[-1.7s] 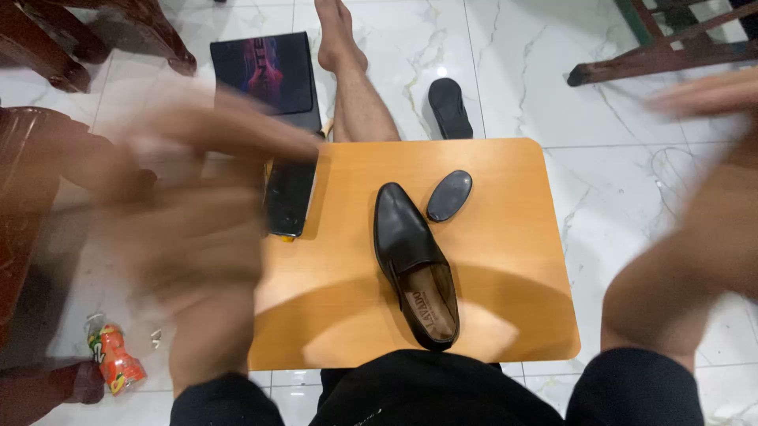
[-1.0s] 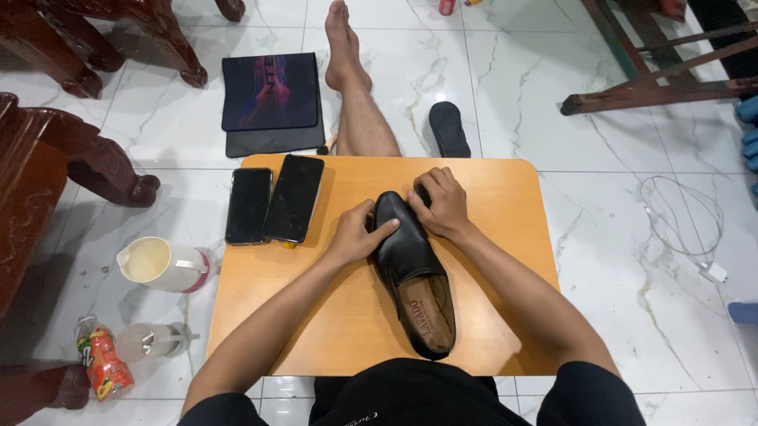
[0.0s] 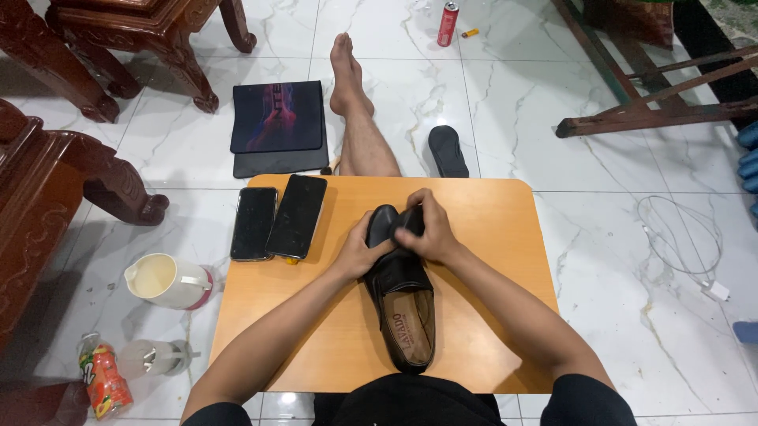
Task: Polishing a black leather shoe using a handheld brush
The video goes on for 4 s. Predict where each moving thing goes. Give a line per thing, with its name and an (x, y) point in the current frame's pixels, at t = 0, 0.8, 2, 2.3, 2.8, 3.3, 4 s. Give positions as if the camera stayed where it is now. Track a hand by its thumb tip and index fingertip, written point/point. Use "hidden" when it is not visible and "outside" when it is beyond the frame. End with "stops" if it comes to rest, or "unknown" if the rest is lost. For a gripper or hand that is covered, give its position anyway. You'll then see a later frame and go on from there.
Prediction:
right hand: (396, 236)/(410, 205) (387, 247)/(401, 217) (386, 241)/(399, 212) (385, 247)/(410, 224) (393, 232)/(419, 224) (387, 244)/(415, 227) (388, 240)/(413, 223)

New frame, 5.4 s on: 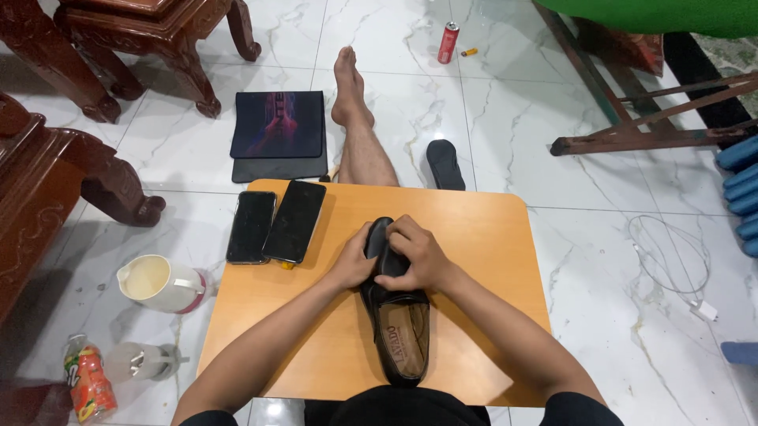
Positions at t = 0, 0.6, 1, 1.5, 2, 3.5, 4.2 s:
black oval shoe brush: (394, 257) (400, 248) (404, 241) (407, 238) (408, 232) (403, 230) (410, 225)
right hand: (376, 271)/(402, 248) (381, 261)/(406, 241) (385, 251)/(405, 234) (385, 252)/(407, 235) (388, 241)/(407, 228) (382, 247)/(405, 229) (391, 245)/(417, 231)

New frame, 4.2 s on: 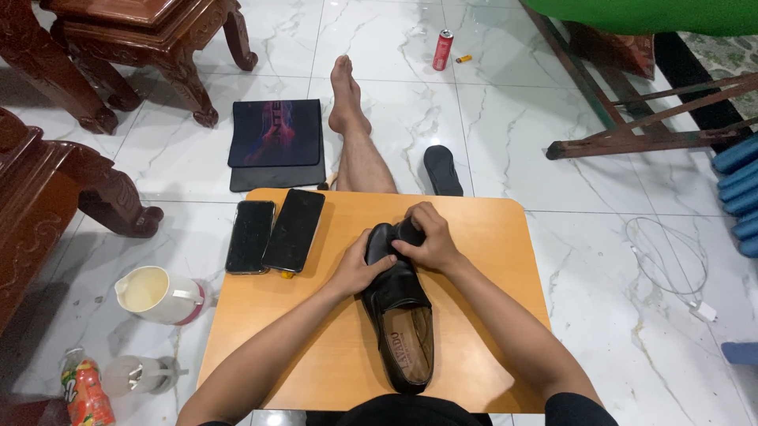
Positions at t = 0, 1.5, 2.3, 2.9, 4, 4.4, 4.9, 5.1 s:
black leather shoe: (399, 308) (401, 308) (406, 320) (391, 328) stops
black oval shoe brush: (410, 231) (407, 238) (397, 248) (396, 254) (404, 235) (396, 248) (394, 247) (390, 245)
left hand: (396, 255)/(388, 239) (392, 256)/(387, 241) (379, 246)/(391, 222) (376, 240)/(395, 222) stops
right hand: (391, 251)/(417, 236) (388, 255)/(409, 234) (387, 265)/(402, 245) (389, 274)/(407, 252) (393, 247)/(414, 242) (385, 266)/(408, 248) (396, 233)/(407, 240) (396, 227)/(401, 227)

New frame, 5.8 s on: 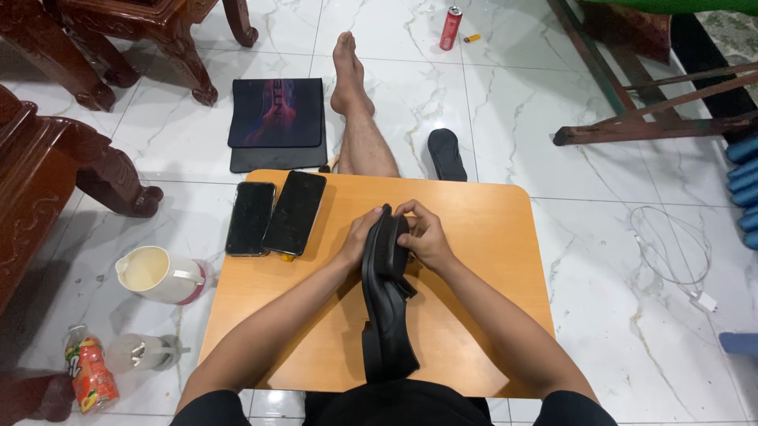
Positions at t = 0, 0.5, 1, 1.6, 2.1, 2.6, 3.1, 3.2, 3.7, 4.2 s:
black leather shoe: (385, 298) (384, 282) (387, 286) (387, 286) (394, 286) (396, 288) (396, 288) (396, 287) (388, 289) (388, 289)
black oval shoe brush: (394, 246) (399, 224) (396, 244) (393, 231) (396, 240) (394, 242) (399, 226) (404, 226) (399, 228) (409, 215)
left hand: (378, 205)/(382, 225) (374, 194)/(396, 198) (376, 197)/(393, 199) (375, 194)/(391, 199) (381, 195)/(398, 201) (383, 198)/(399, 205) (384, 198)/(401, 207) (386, 197)/(403, 207) stops
right hand: (394, 239)/(398, 210) (400, 211)/(400, 199) (397, 217)/(396, 225) (404, 208)/(407, 225) (406, 210)/(409, 225) (405, 213)/(407, 228) (411, 204)/(413, 224) (413, 203)/(415, 221) (411, 204)/(413, 216) (418, 199)/(420, 214)

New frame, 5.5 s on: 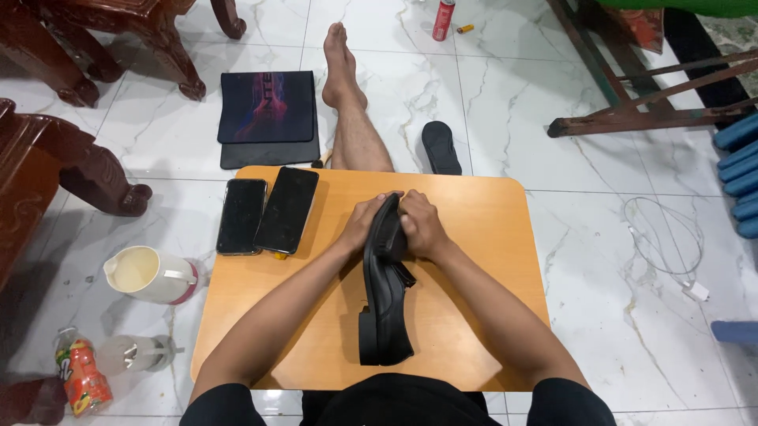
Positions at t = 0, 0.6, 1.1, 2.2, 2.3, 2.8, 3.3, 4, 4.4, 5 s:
black oval shoe brush: (393, 237) (390, 238) (404, 210) (404, 224) (405, 211) (405, 210) (406, 203) (407, 203) (396, 211) (397, 208)
left hand: (382, 191)/(403, 194) (380, 193)/(399, 193) (382, 192)/(403, 195) (384, 192)/(404, 196) (385, 193)/(404, 196) (384, 193)/(403, 196) (382, 207)/(401, 191) (383, 219)/(404, 196) (379, 218)/(399, 195) (376, 217)/(398, 198)
right hand: (407, 208)/(406, 214) (401, 212)/(402, 218) (414, 197)/(416, 209) (413, 196)/(415, 213) (417, 190)/(420, 209) (419, 187)/(420, 211) (421, 182)/(421, 207) (420, 183)/(417, 201) (412, 187)/(410, 203) (411, 185)/(410, 204)

